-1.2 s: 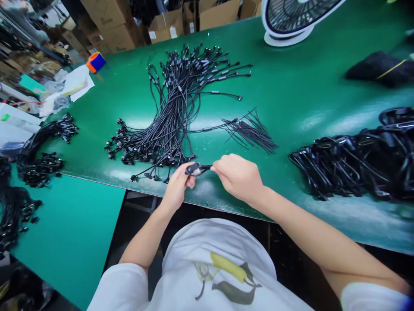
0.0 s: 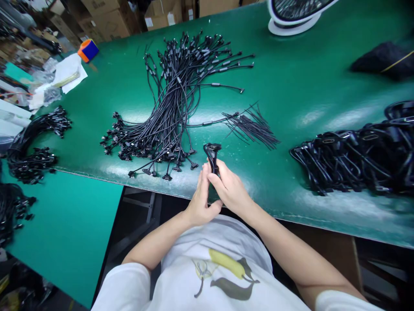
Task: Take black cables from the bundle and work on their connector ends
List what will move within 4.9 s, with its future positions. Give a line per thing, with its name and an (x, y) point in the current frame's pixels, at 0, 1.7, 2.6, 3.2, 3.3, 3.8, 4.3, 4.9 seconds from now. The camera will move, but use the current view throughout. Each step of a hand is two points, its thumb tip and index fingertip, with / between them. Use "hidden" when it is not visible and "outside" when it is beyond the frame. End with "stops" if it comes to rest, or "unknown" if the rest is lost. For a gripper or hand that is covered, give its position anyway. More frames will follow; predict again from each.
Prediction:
black cable with connectors: (213, 164) outside hidden hidden hidden hidden hidden hidden
black cable with connectors: hidden (174, 133) (163, 98) (201, 165) (192, 158) (182, 154) (187, 179) (205, 178)
left hand: (223, 203)/(208, 168) (169, 146)/(170, 142) (79, 184)/(97, 195) (171, 181)/(179, 188) (153, 169)/(160, 171) (130, 170)/(135, 166) (182, 185)/(190, 191) (200, 182)/(203, 191)
right hand: (207, 172)/(207, 163) outside (248, 27)/(252, 37) (236, 154)/(237, 151) (240, 161)/(235, 156) (255, 150)/(250, 145) (198, 169)/(199, 171) (210, 157)/(201, 165)

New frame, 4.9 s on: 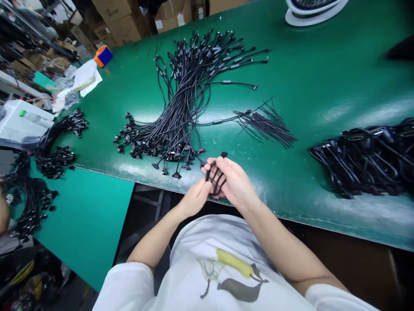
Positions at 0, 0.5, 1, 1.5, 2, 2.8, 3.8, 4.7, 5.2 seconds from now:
black cable with connectors: (215, 176) (220, 195) (231, 192) (234, 201) (211, 174) (225, 171) (223, 187) (219, 172) (220, 162)
thin black twist tie: hidden hidden hidden hidden (277, 129) (216, 175) hidden hidden hidden
left hand: (210, 180)/(213, 190) (220, 190)/(230, 202) (236, 195)/(232, 202) (237, 198)/(237, 210) (219, 180)/(215, 191) (226, 177)/(233, 174) (223, 185)/(221, 191) (222, 189)/(226, 196) (216, 174)/(223, 165)
right hand: (221, 155)/(211, 163) (214, 158)/(209, 165) (226, 157)/(226, 165) (243, 161)/(226, 179) (274, 136)/(274, 133) (232, 184)/(231, 190) (230, 182)/(234, 188) (218, 168)/(225, 179) (222, 169)/(226, 179)

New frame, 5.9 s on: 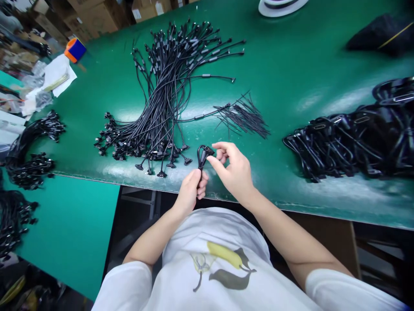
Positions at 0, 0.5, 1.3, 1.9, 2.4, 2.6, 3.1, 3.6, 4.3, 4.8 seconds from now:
black cable with connectors: (202, 164) (210, 171) (244, 153) (234, 162) outside hidden hidden hidden hidden hidden
black cable with connectors: hidden hidden hidden hidden hidden hidden hidden (143, 147) (125, 128) (178, 164)
pile of coiled black cables: (359, 136) (359, 136) (359, 136) (359, 136) (359, 136) hidden outside (316, 118) (343, 128) (343, 128)
left hand: (202, 168)/(206, 178) (207, 170)/(212, 170) (227, 175)/(230, 167) (231, 183)/(225, 175) (233, 184)/(233, 179) (232, 186)/(232, 182) (219, 190)/(221, 186) (148, 158)/(146, 148) (54, 198)/(65, 207) (167, 174)/(178, 174)
right hand: (209, 157)/(209, 149) (212, 154)/(208, 151) (250, 144)/(239, 151) (230, 157)/(228, 151) outside (309, 145)/(385, 108) (338, 129)/(401, 94) (290, 134)/(322, 92) (193, 56)/(186, 64) (189, 152)/(198, 150)

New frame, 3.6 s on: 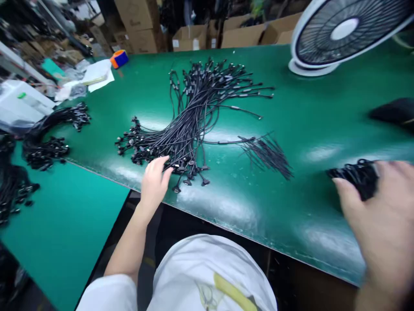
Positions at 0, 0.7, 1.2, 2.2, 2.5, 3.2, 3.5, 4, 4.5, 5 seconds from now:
black cable with connectors: (169, 158) (166, 138) (207, 185) (214, 192) (220, 191) (226, 215) (229, 220) (210, 193) (211, 188) (218, 198)
pile of coiled black cables: (369, 180) (397, 197) stops
left hand: (172, 169)/(171, 160) (83, 190)/(88, 200) (195, 193)/(203, 195) (211, 198)/(215, 205) (208, 188)/(207, 204) (232, 218)/(230, 227) (230, 216)/(233, 226) (215, 191)/(214, 199) (210, 184)/(213, 193) (225, 203)/(220, 213)
right hand: (326, 185)/(364, 154) (241, 92)/(230, 95) (223, 177)/(229, 177) (227, 192)/(224, 189) (238, 178)/(235, 193) (227, 178)/(222, 187) (230, 179)/(225, 190) (226, 193)/(227, 177) (215, 209)/(208, 208) (223, 200)/(221, 190)

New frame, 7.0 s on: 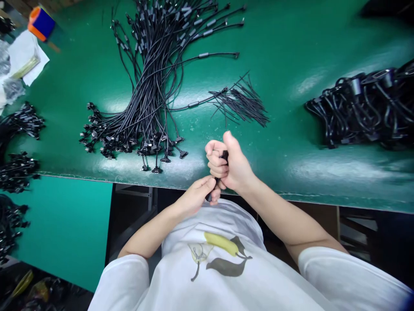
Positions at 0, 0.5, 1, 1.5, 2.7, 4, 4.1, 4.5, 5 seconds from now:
black cable with connectors: (217, 177) (219, 167) (187, 165) (201, 166) (194, 184) (192, 173) (192, 164) (190, 164) (197, 179)
thin black twist tie: hidden hidden (254, 108) (214, 154) hidden hidden hidden hidden hidden
left hand: (219, 180)/(219, 190) (220, 176)/(224, 182) (194, 165)/(194, 174) (203, 170)/(206, 172) (197, 187)/(195, 187) (188, 179)/(199, 172) (205, 195)/(216, 193) (195, 175)/(200, 161) (191, 168)/(207, 173)
right hand: (221, 130)/(210, 154) (224, 146)/(219, 161) (254, 117)/(254, 116) (225, 149)/(221, 152) (196, 188)/(203, 185) (196, 168)/(202, 176) (196, 164)/(203, 172) (195, 170)/(199, 178) (206, 171)/(207, 177)

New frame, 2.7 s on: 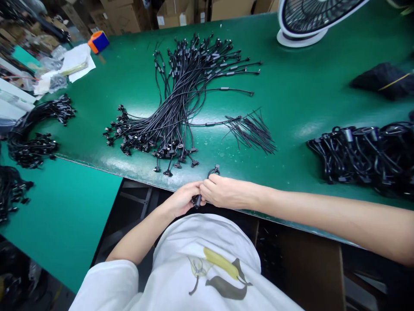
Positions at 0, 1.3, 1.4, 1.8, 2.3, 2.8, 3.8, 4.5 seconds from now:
black cable with connectors: (204, 189) (207, 177) (207, 169) (206, 170) (209, 184) (216, 164) (216, 165) (223, 169)
left hand: (207, 192)/(205, 192) (203, 181)/(213, 177) (215, 199)/(225, 201) (210, 179)/(215, 169) (206, 172)/(217, 181) (215, 166)/(226, 159) (214, 161)/(219, 149) (213, 159)/(215, 152)
right hand: (206, 192)/(212, 192) (211, 173)/(214, 182) (211, 170)/(215, 179) (209, 176)/(211, 184) (218, 178)/(217, 185) (216, 178)/(217, 165) (224, 181)/(222, 163) (225, 177)/(223, 163)

